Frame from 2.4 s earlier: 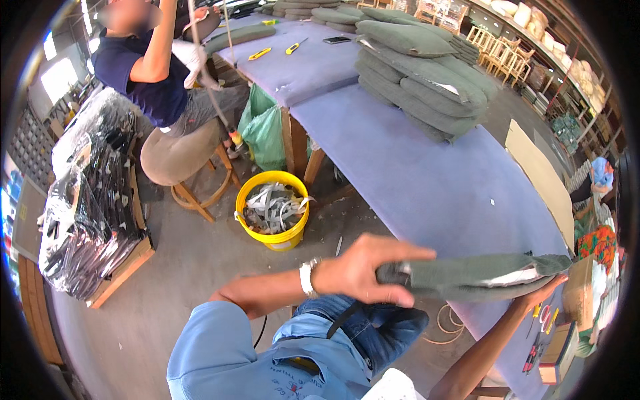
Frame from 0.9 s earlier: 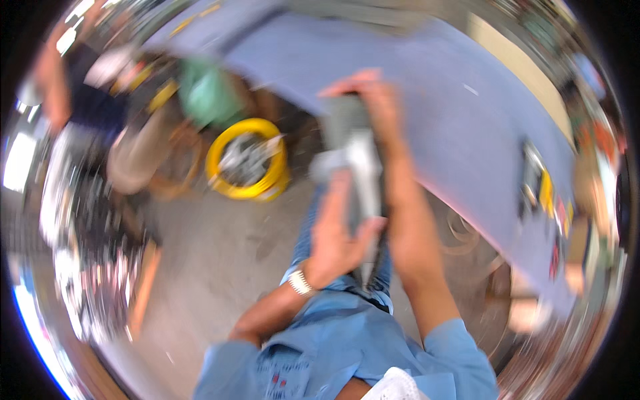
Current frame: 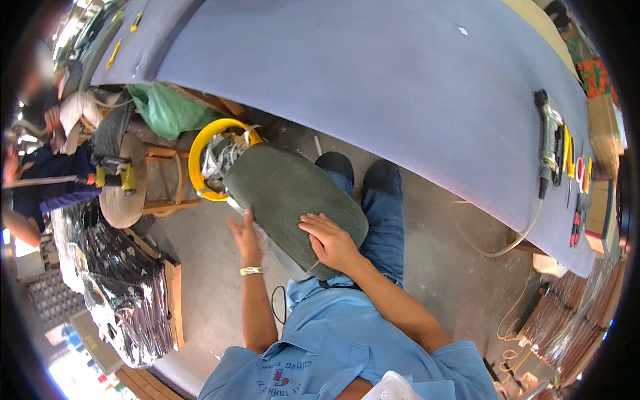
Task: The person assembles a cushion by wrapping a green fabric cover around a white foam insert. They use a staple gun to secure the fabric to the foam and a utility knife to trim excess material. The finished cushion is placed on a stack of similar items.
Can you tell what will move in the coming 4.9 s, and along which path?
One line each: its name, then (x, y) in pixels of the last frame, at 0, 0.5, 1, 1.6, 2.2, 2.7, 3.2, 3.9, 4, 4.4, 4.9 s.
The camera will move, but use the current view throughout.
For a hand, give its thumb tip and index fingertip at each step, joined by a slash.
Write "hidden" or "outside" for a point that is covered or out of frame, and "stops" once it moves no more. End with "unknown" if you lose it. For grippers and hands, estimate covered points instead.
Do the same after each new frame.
green fabric cushion with white lining: (292, 208) (266, 215) (440, 180) (492, 218) (478, 241) (456, 215) (458, 162) (473, 180) (471, 194) (477, 229) (491, 233)
large yellow and black utility knife: (564, 150) (564, 150) (562, 138) (572, 154) (605, 161) hidden (544, 14) (581, 62) (586, 70) (590, 71) (613, 158)
left hand: (246, 210)/(234, 211) (223, 229)/(223, 213) (416, 206)/(386, 96) (478, 252)/(493, 161) (451, 280)/(483, 226) (486, 217)/(533, 143) (557, 211)/(575, 108) unknown
right hand: (309, 237)/(300, 226) (393, 217)/(389, 207) (560, 149)/(561, 145) (564, 161)/(570, 162) (603, 154)/(601, 132) unknown

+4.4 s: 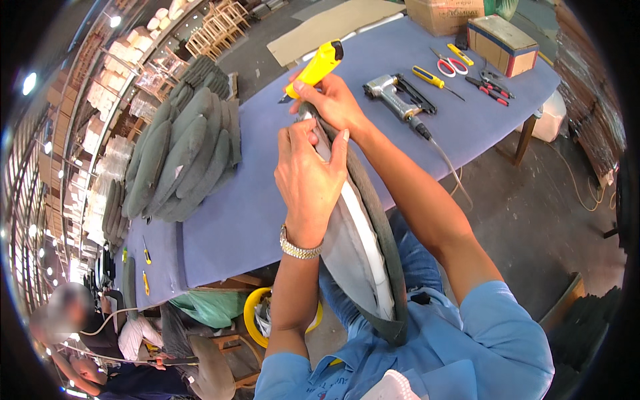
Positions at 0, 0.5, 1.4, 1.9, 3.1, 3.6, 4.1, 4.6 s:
large yellow and black utility knife: (314, 70) (362, 78) (378, 152) (380, 161) (399, 193) (397, 185) (406, 197) (416, 221)
left hand: (344, 134)/(314, 124) (316, 128)/(312, 147) (311, 133)/(311, 150) (311, 131)/(311, 149) (316, 133)/(315, 152) (333, 131)/(321, 140) (330, 125)/(318, 139) (322, 124)/(315, 136)
right hand: (293, 84)/(290, 85) (331, 73)/(327, 61) (343, 139)/(335, 126) (348, 141)/(341, 132) (368, 166)/(363, 155) (362, 162)/(358, 145) (370, 170)/(365, 158) (377, 197)/(380, 183)

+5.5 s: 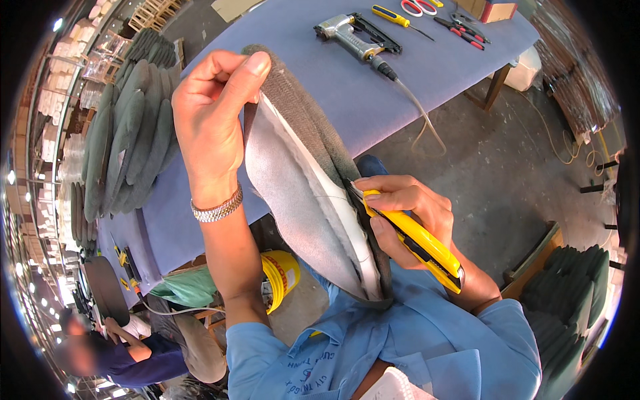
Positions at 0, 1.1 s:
green fabric cushion with white lining: (315, 180) (328, 198)
left hand: (260, 58)/(257, 72) (358, 134)/(345, 140)

